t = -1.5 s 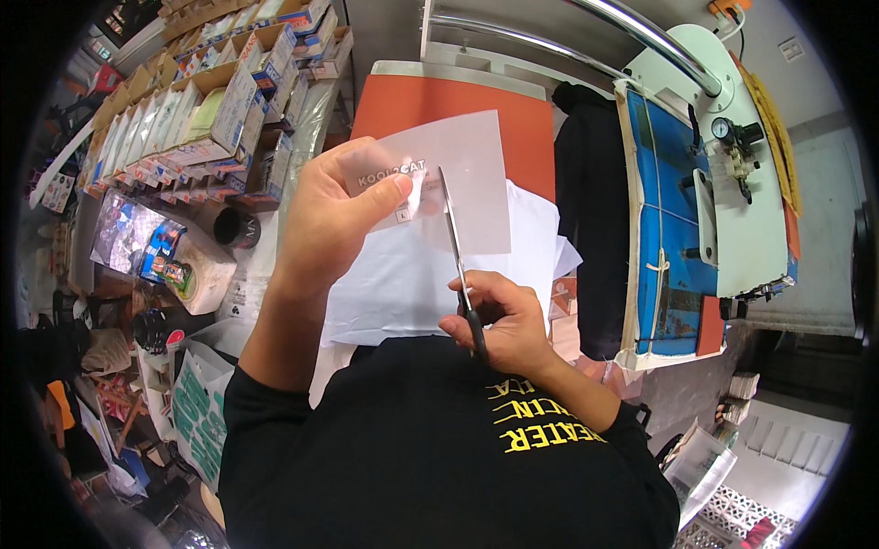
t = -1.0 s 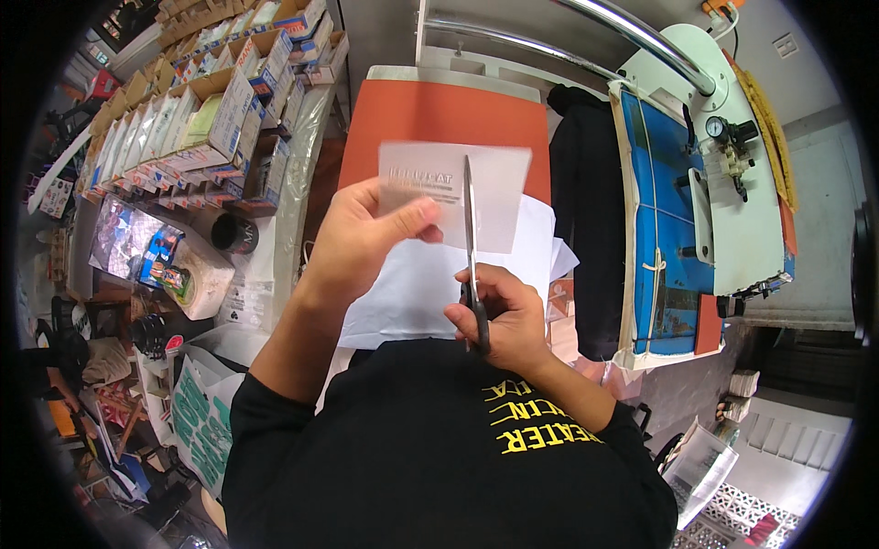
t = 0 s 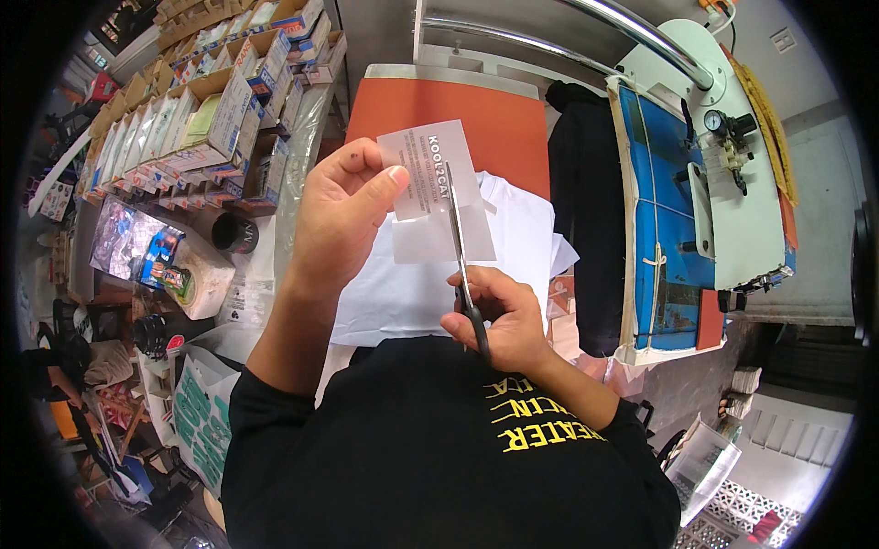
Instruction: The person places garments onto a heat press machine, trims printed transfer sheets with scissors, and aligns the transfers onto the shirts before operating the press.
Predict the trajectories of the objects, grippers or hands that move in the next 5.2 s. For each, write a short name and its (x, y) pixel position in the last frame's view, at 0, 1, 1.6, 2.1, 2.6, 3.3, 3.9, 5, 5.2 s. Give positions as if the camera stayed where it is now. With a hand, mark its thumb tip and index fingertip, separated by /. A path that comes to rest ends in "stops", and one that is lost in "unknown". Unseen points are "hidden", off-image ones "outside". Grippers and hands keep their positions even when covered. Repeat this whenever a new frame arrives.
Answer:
black-handled scissors: (463, 274) (316, 345) (780, 182) hidden hidden hidden hidden hidden hidden
small translucent label transfer sheet: (427, 178) (301, 307) (306, 280) (425, 244) (444, 204) stops
left hand: (397, 171)/(399, 173) (287, 311)/(290, 313) (310, 294)/(311, 289) (428, 257)/(427, 256) (416, 223)/(412, 208) (424, 231)/(430, 215) (423, 224)/(430, 203) (401, 228)/(404, 217) (424, 227)/(428, 210)
right hand: (442, 325)/(450, 287) (358, 369)/(357, 343) (777, 185)/(778, 164) (700, 212)/(700, 203) (463, 209)/(467, 214) (450, 240)/(453, 215) (450, 239)/(452, 215) (639, 235)/(643, 231) (473, 236)/(480, 219)

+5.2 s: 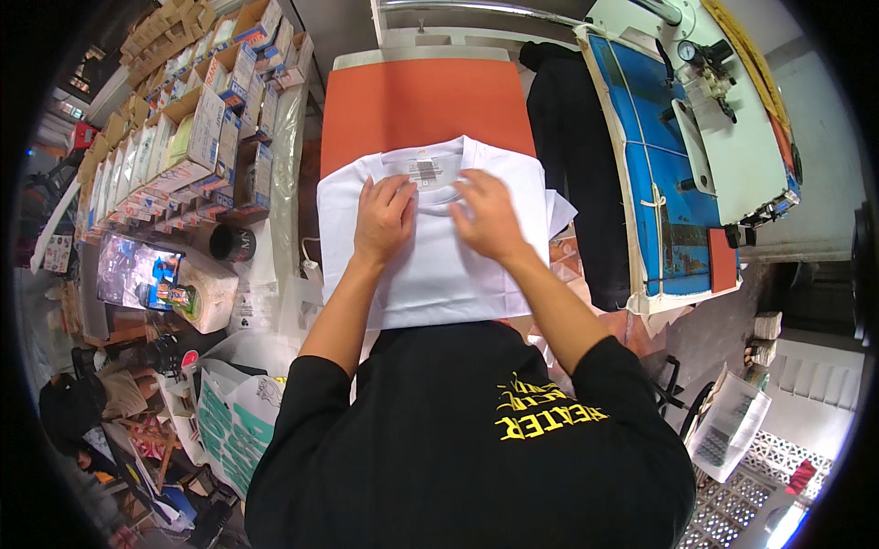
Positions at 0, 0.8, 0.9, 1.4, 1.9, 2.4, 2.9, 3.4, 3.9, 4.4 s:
black hoodie with cat print: (577, 172) (577, 172) (577, 172) (577, 172) (577, 172) (577, 172) (577, 172) (641, 188) (752, 278) (659, 306)
sliding heat press head with blue platen: (694, 148) (694, 148) (694, 148) (694, 148) (694, 146) (628, 132) (492, 137) (424, 127) stops
left hand: (411, 204)/(413, 186) (416, 203)/(414, 187) (416, 204)/(414, 188) (375, 179)/(380, 167) (304, 313)/(307, 312) (330, 348)/(331, 345) (369, 367)/(369, 366) (477, 371)/(468, 368) (644, 260)/(657, 258) (692, 390)/(705, 371)
right hand: (461, 204)/(465, 186) (436, 203)/(438, 182) (436, 203)/(437, 183) (513, 168)/(514, 158) (729, 212)/(730, 225) (657, 222)/(689, 208) (496, 235)/(584, 158) (605, 272)/(615, 274) (793, 361)/(789, 349) (721, 335)/(705, 322)

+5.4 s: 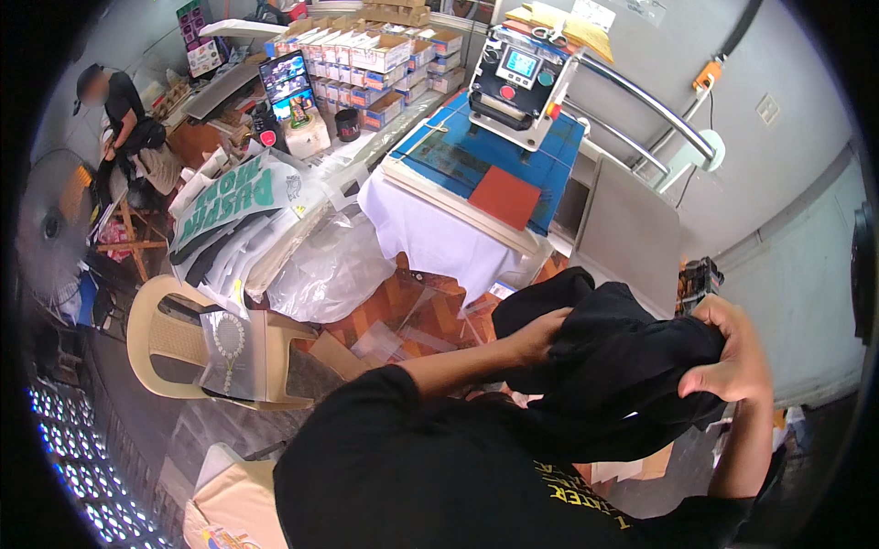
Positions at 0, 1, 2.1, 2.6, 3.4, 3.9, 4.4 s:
black hoodie with cat print: (618, 371) (753, 336) (629, 275) (662, 292) (642, 320) (711, 272) (695, 224)
left hand: (579, 354)/(596, 315) (748, 239)/(757, 200) (661, 77)/(690, 84) (571, 53)/(598, 59) (604, 200)/(623, 197) (638, 180)/(660, 181) (643, 86)/(647, 82)
right hand: (676, 389)/(703, 335) (813, 373)/(836, 331) (691, 368)/(693, 360) (732, 389)/(746, 372) (701, 375)/(709, 363) (757, 343)/(761, 335) (780, 234)/(780, 225)

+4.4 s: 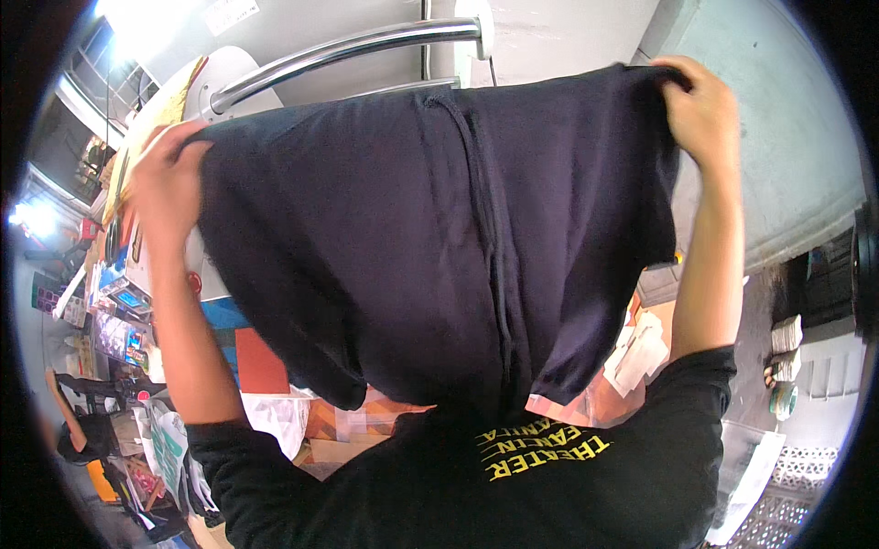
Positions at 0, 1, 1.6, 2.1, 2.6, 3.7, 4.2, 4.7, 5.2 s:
black hoodie with cat print: (446, 240) (441, 205) (453, 228) (451, 219) (448, 230) (429, 248) (436, 234) (372, 242) (301, 252)
sliding heat press head with blue platen: (158, 254) (158, 254) (158, 254) (158, 254) (158, 254) (208, 254) (245, 251) (309, 241) (451, 171)
left hand: (196, 151)/(200, 131) (497, 282)/(511, 261) (420, 134)/(403, 141) (427, 155)/(429, 142) (403, 230)/(378, 208) (200, 342)/(201, 356) (238, 350)/(233, 358) (352, 387)/(337, 370) (227, 300)/(221, 290)
right hand: (666, 82)/(655, 62) (482, 151)/(479, 138) (469, 131)/(474, 126) (461, 140)/(465, 130) (519, 209)/(537, 197) (413, 191)/(416, 181) (388, 118)/(388, 117) (508, 177)/(499, 154) (556, 203)/(599, 189)

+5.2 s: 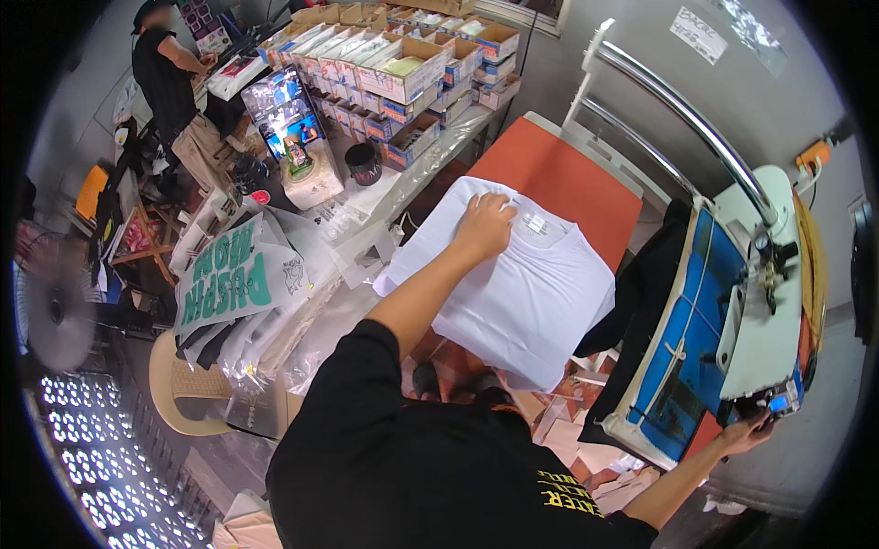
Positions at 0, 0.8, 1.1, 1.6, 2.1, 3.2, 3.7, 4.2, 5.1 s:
white T-shirt: (501, 285) (501, 285) (501, 285) (507, 276) (506, 267) (550, 215) (536, 228) (536, 229) (535, 244)
sliding heat press head with blue platen: (735, 336) (721, 349) (722, 346) stops
small red rubber pad: hidden hidden (652, 362) (667, 394) stops
left hand: (509, 226)/(512, 210) (559, 188)/(563, 182) (643, 326)/(645, 325) (480, 225)/(481, 230) (453, 181)/(452, 175) (495, 70)/(491, 66) (513, 103)/(506, 103) (570, 165)/(574, 147) (411, 225)/(411, 238)
right hand: (768, 413)/(774, 417) (758, 427)/(769, 427) (761, 414)/(770, 418) (569, 284)/(571, 279) (607, 296)/(612, 295) (696, 219)/(696, 217) (662, 214)/(661, 216) (589, 175)/(609, 173) (589, 363)/(582, 357)

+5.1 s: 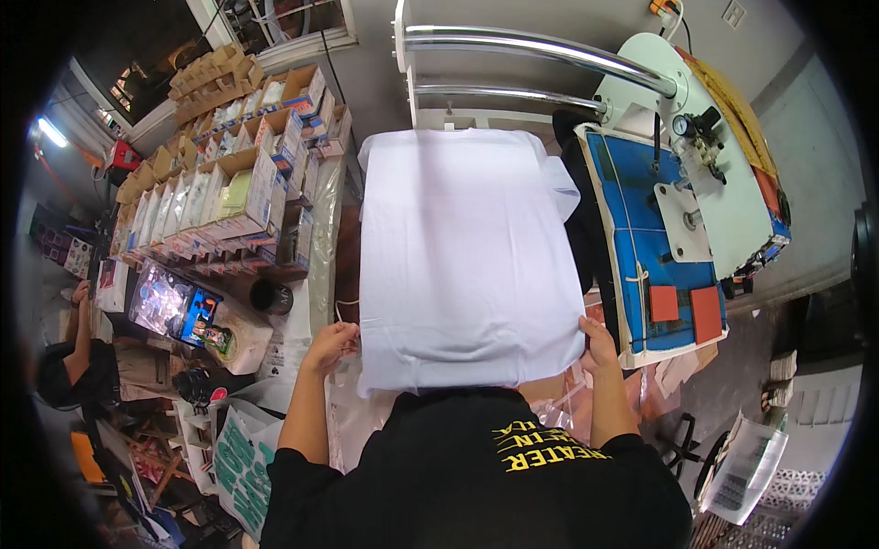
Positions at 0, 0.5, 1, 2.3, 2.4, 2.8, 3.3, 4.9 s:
white T-shirt: (467, 261) (462, 265) (451, 272) (461, 244) (459, 244) (456, 252) (456, 254) (427, 286)
left hand: (353, 322)/(361, 330) (334, 343)/(338, 345) (331, 349)/(345, 348) (350, 216)/(380, 225) (352, 201)/(381, 209) (323, 202)/(328, 203) (348, 198)/(346, 200) (304, 448)/(270, 427)
right hand: (582, 318)/(572, 317) (598, 327)/(585, 324) (592, 332)/(583, 330) (556, 202)/(537, 209) (553, 189)/(537, 196) (563, 197)/(565, 205) (567, 198)/(575, 200) (771, 178)/(775, 172)

